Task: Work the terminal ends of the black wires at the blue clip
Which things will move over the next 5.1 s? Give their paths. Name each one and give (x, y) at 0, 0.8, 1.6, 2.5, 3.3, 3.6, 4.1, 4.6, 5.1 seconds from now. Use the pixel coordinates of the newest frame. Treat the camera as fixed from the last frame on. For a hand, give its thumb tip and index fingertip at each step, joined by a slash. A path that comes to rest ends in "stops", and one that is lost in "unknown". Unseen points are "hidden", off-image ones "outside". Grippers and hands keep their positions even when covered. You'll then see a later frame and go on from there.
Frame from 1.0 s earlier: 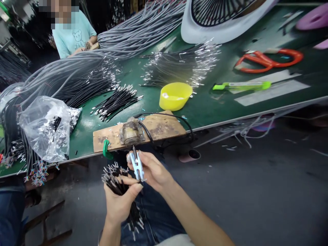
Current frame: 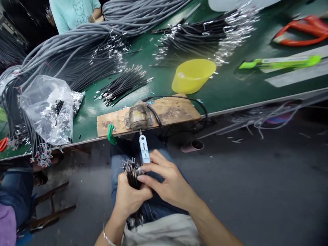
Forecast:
bundle of black wires with metal ends: (133, 191) (132, 189) (127, 185) (129, 189) (127, 185) (122, 183) (127, 178) (133, 190) (133, 194)
left hand: (149, 181)/(150, 184) (139, 169)/(144, 181) (143, 178)/(137, 176) (132, 169)/(133, 176) (140, 176)/(136, 175) (140, 173)/(135, 173) (143, 165)/(138, 168) (147, 173)/(149, 175) (136, 173)/(140, 181)
right hand: (139, 169)/(140, 174) (146, 164)/(141, 165) (147, 151)/(146, 157) (139, 164)/(139, 158) (145, 167)/(141, 172) (146, 133)/(139, 147) (151, 132)/(138, 144) (137, 170)/(137, 172) (139, 167)/(137, 173)

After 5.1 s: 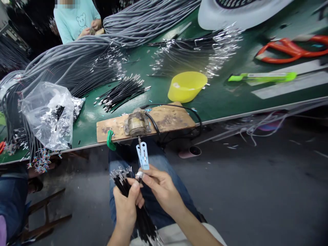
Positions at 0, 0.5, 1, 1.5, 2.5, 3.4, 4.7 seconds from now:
bundle of black wires with metal ends: (133, 203) (135, 203) (131, 201) (126, 196) (128, 196) (125, 183) (131, 190)
left hand: (136, 180)/(139, 188) (142, 183)/(140, 193) (139, 181)/(139, 185) (138, 179)/(132, 181) (135, 177)/(134, 181) (138, 170)/(133, 174) (136, 173)/(139, 174)
right hand: (139, 174)/(137, 180) (142, 174)/(142, 178) (145, 173)/(142, 178) (144, 169)/(145, 176) (140, 172)/(138, 174) (145, 140)/(135, 151) unknown

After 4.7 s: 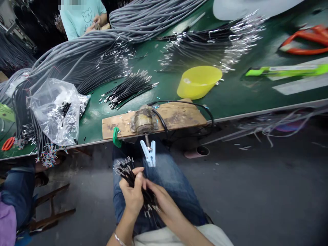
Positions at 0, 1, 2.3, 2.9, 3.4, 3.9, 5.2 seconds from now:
bundle of black wires with metal ends: (137, 187) (139, 194) (137, 191) (138, 190) (130, 183) (134, 185) (144, 200)
left hand: (142, 170)/(145, 171) (151, 181)/(150, 182) (150, 181)/(150, 184) (144, 176)/(147, 183) (151, 178)/(145, 178) (146, 175)/(146, 175) (150, 181)/(152, 191)

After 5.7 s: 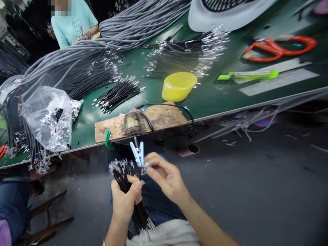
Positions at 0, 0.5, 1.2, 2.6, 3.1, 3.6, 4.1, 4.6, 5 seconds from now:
bundle of black wires with metal ends: (132, 195) (130, 194) (121, 182) (130, 195) (122, 189) (124, 183) (130, 194) (132, 198) (132, 195)
left hand: (140, 180)/(141, 187) (138, 177)/(139, 185) (137, 172)/(137, 174) (135, 175)/(136, 181) (139, 180)/(131, 180) (140, 171)/(134, 172) (141, 179)/(145, 186) (134, 177)/(136, 183) (135, 177)/(140, 185)
right hand: (147, 166)/(147, 172) (144, 169)/(144, 174) (138, 141)/(130, 152) (145, 169)/(145, 173) (143, 148)/(135, 155) (145, 139)/(131, 149) (139, 171)/(142, 174) (141, 170)/(137, 178) (144, 168)/(137, 173)

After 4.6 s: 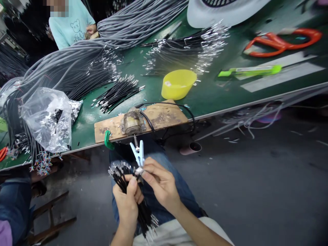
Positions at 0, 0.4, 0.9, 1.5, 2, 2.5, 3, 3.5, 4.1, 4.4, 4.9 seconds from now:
bundle of black wires with metal ends: (133, 198) (133, 195) (136, 197) (124, 187) (124, 182) (127, 190) (131, 193) (135, 192) (135, 192) (127, 189) (123, 181)
left hand: (135, 177)/(137, 183) (136, 178)/(140, 185) (150, 185)/(143, 189) (143, 179)/(140, 181) (139, 169)/(131, 170) (138, 174)/(140, 173) (141, 175)/(140, 183) (141, 178)/(146, 190) (149, 183)/(151, 188) (148, 184)/(140, 184) (139, 170)/(139, 174)
right hand: (141, 170)/(138, 178) (144, 168)/(138, 174) (144, 170)/(143, 177) (144, 168)/(147, 173) (140, 140)/(129, 150) (150, 158)/(150, 163) (145, 168)/(146, 180) (148, 171)/(143, 175) (153, 172)/(152, 180) (145, 157)/(148, 166) (141, 139)/(130, 149)

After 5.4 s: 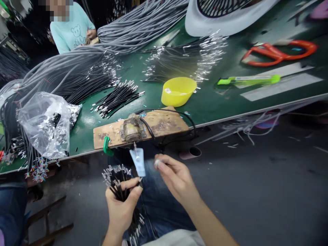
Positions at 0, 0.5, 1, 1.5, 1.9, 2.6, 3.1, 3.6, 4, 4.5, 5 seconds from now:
bundle of black wires with metal ends: (124, 200) (133, 206) (133, 204) (132, 202) (122, 200) (122, 197) (130, 204) (129, 205) (131, 205) (132, 205) (119, 198)
left hand: (139, 185)/(140, 182) (139, 184)/(140, 195) (140, 185)/(143, 198) (142, 188)/(145, 191) (143, 190)/(138, 193) (141, 188)/(139, 189) (142, 189)/(146, 199) (140, 187)/(140, 192) (137, 184)/(142, 196) (142, 187)/(143, 196) (141, 188)/(138, 190)
right hand: (156, 163)/(155, 168) (143, 178)/(143, 189) (142, 179)/(142, 183) (147, 178)/(145, 185) (144, 152)/(138, 162) (150, 154)/(142, 158) (141, 179)/(141, 191) (141, 178)/(143, 193) (144, 175)/(137, 181) (144, 178)/(144, 187) (140, 151)/(142, 164)

